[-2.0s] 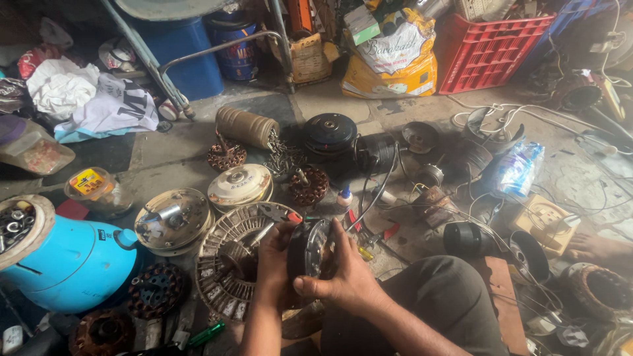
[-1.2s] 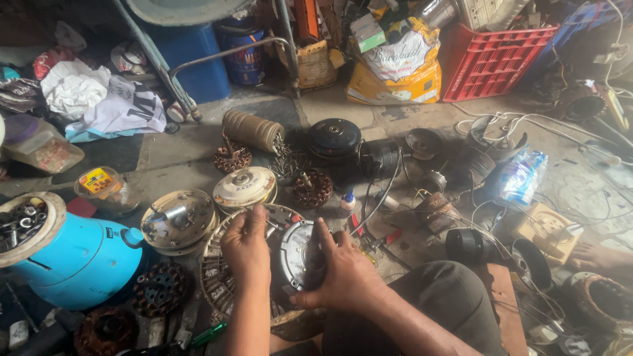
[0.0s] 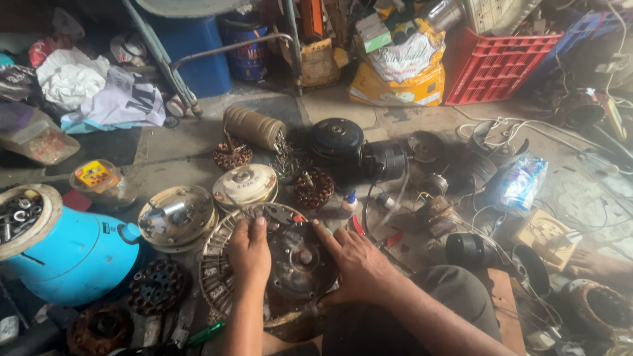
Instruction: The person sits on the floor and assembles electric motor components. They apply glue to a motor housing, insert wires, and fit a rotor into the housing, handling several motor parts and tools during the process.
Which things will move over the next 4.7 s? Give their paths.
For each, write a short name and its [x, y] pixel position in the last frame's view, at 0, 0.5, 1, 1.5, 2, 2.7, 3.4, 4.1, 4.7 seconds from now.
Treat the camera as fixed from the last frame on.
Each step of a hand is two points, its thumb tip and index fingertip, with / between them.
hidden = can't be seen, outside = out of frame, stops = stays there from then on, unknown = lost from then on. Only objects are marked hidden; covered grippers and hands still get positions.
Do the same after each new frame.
black motor housing with white label: [302, 259] [314, 252] [315, 254] [307, 256] [307, 258] [299, 265] [299, 264] [295, 270] [308, 270]
left hand: [262, 220]/[264, 228] [272, 225]/[279, 219] [285, 239]/[280, 225] [270, 226]/[288, 225] [269, 232]/[277, 225] [259, 217]/[263, 223] [274, 237]/[266, 224] [259, 248]/[257, 236] [331, 304]/[295, 242]
right hand: [322, 308]/[320, 216] [337, 282]/[333, 229] [324, 296]/[327, 225] [313, 302]/[319, 224] [314, 304]/[316, 225] [308, 312]/[303, 233] [314, 314]/[305, 235] [317, 322]/[316, 235] [358, 291]/[359, 275]

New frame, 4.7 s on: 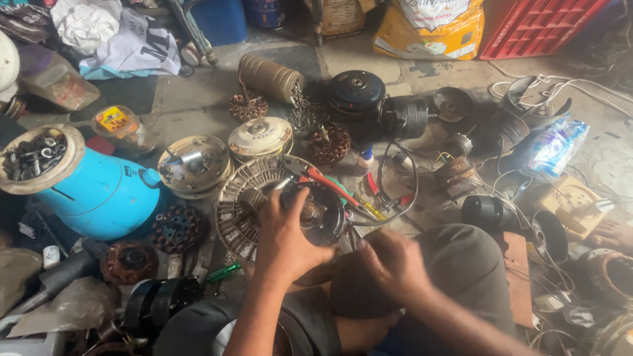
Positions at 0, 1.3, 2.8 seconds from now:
black motor housing with white label: [315, 214] [311, 220] [302, 221]
left hand: [335, 247]/[304, 186] [329, 255]/[306, 188] [256, 246]/[253, 251]
right hand: [362, 238]/[365, 224] [358, 233]/[353, 242] [311, 254]/[307, 191]

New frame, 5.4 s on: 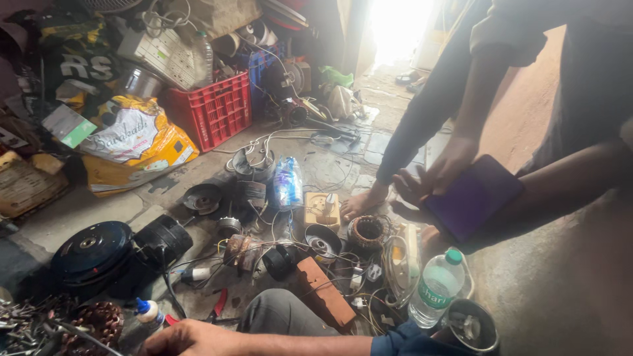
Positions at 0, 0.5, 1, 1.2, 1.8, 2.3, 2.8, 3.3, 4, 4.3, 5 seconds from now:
black motor housing with white label: hidden outside outside outside outside [259, 327] [247, 336] [277, 321] [304, 304] [310, 311] [304, 331]
copper-wound stator with cable: hidden outside outside outside outside outside outside outside [276, 337] [283, 337] hidden
right hand: outside [172, 298]/[181, 290] [144, 300]/[157, 297] [151, 301]/[161, 301] outside/[188, 287] [254, 265]/[231, 297] outside/[210, 304] [232, 270]/[218, 274] [271, 246]/[269, 245] [283, 250]/[287, 249] [279, 265]/[282, 267]

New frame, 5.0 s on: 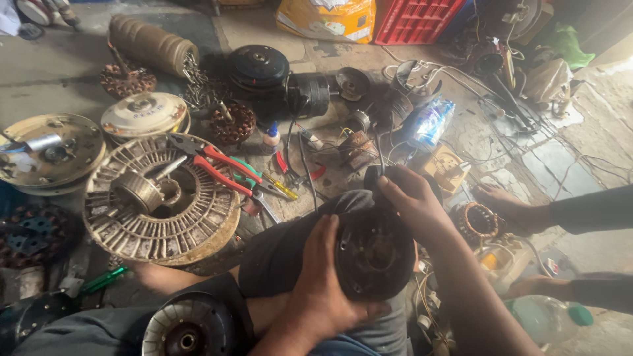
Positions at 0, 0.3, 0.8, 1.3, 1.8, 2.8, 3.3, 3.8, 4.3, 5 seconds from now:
black motor housing with white label: [374, 254] [373, 248] [338, 235] [293, 214] [329, 197] [365, 224] [378, 230] [425, 234] [409, 231] [361, 235]
copper-wound stator with cable: hidden hidden hidden [316, 252] hidden hidden [338, 232] [385, 224] [375, 231] [363, 231]
left hand: [386, 307]/[330, 217] [384, 302]/[362, 209] [350, 282]/[324, 200] [287, 243]/[279, 194] [360, 231]/[304, 174] [362, 242]/[330, 184] [315, 213]/[322, 211] [395, 213]/[373, 208] [360, 206]/[351, 196] [352, 171]/[360, 182]
right hand: [383, 182]/[380, 185] [379, 176]/[369, 175] [349, 163]/[343, 170] [334, 230]/[338, 205] [426, 192]/[410, 185] [379, 272]/[384, 179] [378, 283]/[390, 186] [430, 263]/[425, 185] [416, 278]/[412, 185] [350, 279]/[364, 192]

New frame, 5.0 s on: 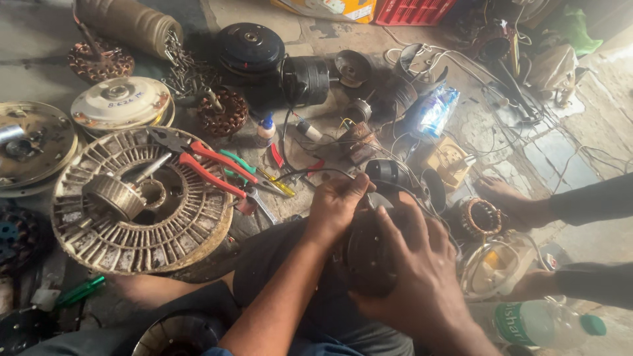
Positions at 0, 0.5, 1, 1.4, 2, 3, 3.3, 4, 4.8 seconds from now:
black motor housing with white label: [376, 252] [401, 261] [401, 258] [401, 250] [398, 239] [387, 219] [380, 218] [370, 216] [365, 230]
copper-wound stator with cable: [378, 247] [368, 247] [368, 232] [356, 218] [359, 227] [344, 211] [331, 212] [336, 205] [324, 204]
left hand: [363, 178]/[371, 189] [356, 235]/[361, 225] [353, 210]/[360, 210] [339, 199]/[349, 199] [346, 192]/[352, 197] [326, 186]/[346, 176] [321, 180]/[341, 177] [322, 185]/[345, 176] [360, 244]/[345, 183]
right hand: [362, 299]/[380, 205] [393, 313]/[431, 207] [382, 304]/[437, 215] [392, 297]/[455, 211] [394, 294]/[429, 191] [370, 265]/[420, 188] [409, 267]/[413, 188] [362, 270]/[381, 176] [390, 194]/[371, 183]

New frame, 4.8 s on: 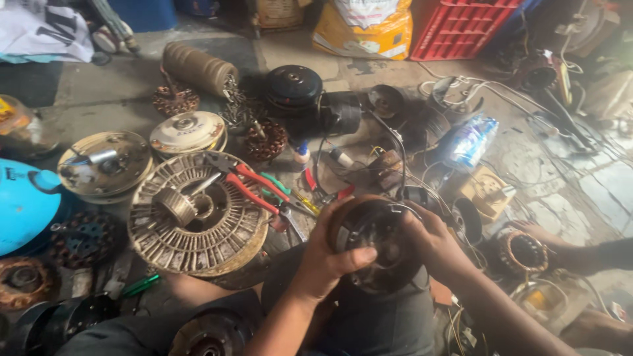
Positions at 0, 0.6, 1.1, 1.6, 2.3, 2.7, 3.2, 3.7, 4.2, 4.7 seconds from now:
black motor housing with white label: [378, 246] [376, 261] [333, 227] [261, 249] [229, 234] [222, 229] [215, 237] stops
copper-wound stator with cable: [341, 220] [343, 232] [335, 231] [262, 245] [227, 231] [221, 227] [214, 234] stops
black motor end cover with pale lining: [210, 338] [210, 338] [210, 338] [210, 338] [210, 338] [210, 338] outside outside [267, 341] [267, 344]
metal rotor with shaft: [175, 206] [175, 206] [175, 206] [175, 206] [175, 206] [175, 206] [175, 206] [175, 206] [175, 206] [144, 244]
left hand: [366, 255]/[359, 202] [375, 299]/[341, 207] [336, 286]/[378, 278] [225, 245]/[213, 216] [216, 219]/[202, 210] [200, 256]/[182, 237] [204, 344]/[194, 338] [249, 318]/[237, 308] [169, 254]/[134, 194] [152, 260]/[112, 218]
right hand: [405, 214]/[391, 204] [428, 235]/[382, 193] [401, 232]/[358, 218] [304, 229]/[276, 221] [260, 220]/[261, 208] [269, 220]/[272, 215] [276, 292]/[276, 284] [279, 320]/[275, 303] [281, 316]/[273, 299] [280, 325]/[270, 313]

